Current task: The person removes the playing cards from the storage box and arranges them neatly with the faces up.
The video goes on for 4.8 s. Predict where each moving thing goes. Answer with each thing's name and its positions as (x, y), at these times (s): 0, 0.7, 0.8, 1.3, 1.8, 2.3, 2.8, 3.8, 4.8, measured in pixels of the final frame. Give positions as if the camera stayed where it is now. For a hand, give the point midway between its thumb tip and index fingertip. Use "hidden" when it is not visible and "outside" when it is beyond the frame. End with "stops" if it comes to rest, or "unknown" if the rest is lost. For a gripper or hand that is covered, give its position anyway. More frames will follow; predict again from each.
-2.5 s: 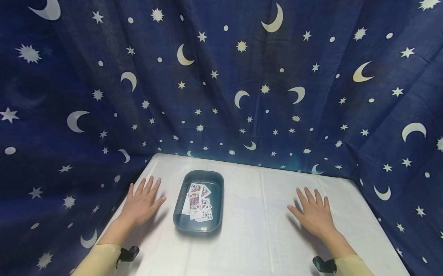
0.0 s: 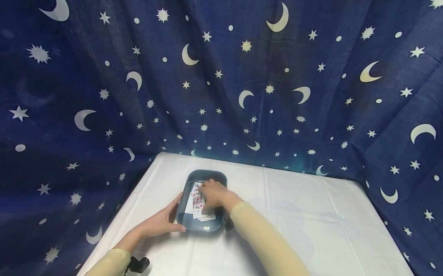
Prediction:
red diamond face card: (198, 201) (197, 200) (197, 200) (197, 202) (209, 190) (240, 179) (252, 188) (248, 196) (247, 196)
right hand: (200, 202) (200, 202) (200, 202) (201, 201) (214, 190) (245, 181) (257, 189) (252, 197) (252, 198)

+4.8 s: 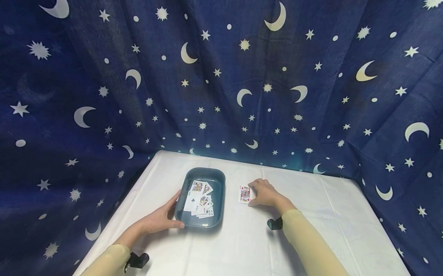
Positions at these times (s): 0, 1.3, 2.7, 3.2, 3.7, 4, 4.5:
right hand: (250, 196) (249, 196) (219, 179) (203, 188) (198, 198) (197, 202) (197, 203)

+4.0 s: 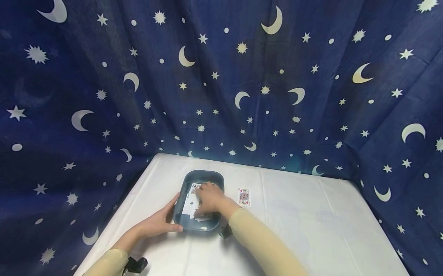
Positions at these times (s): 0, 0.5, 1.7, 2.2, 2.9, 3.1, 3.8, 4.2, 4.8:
ace of clubs card: (191, 203) (191, 203) (193, 201) (198, 195) (228, 183) (238, 185) (260, 197) (263, 199) (263, 200)
right hand: (196, 205) (195, 205) (197, 202) (203, 196) (233, 184) (243, 186) (265, 198) (268, 201) (268, 202)

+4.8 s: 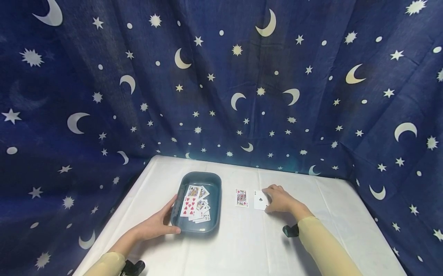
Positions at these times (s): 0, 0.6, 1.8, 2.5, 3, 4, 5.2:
right hand: (265, 202) (265, 202) (266, 203) (266, 202) (264, 197) (210, 191) (193, 205)

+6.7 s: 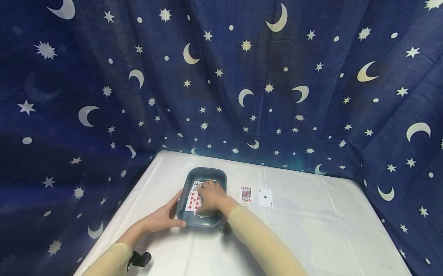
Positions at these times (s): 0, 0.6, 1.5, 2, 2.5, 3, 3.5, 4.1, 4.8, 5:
nine of hearts card: (194, 202) (194, 202) (202, 195) (224, 185) (265, 187) (285, 196) (288, 200) stops
right hand: (197, 203) (198, 202) (207, 195) (229, 186) (269, 188) (289, 198) (293, 202) stops

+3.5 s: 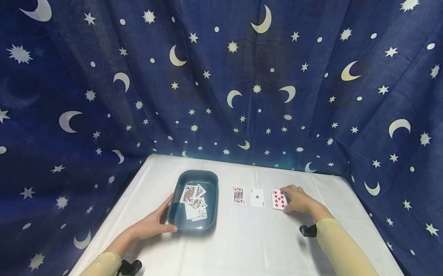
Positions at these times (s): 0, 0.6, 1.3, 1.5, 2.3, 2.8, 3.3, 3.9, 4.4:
right hand: (284, 201) (283, 202) (282, 202) (282, 202) (282, 202) (280, 194) (250, 180) (211, 183) (194, 193)

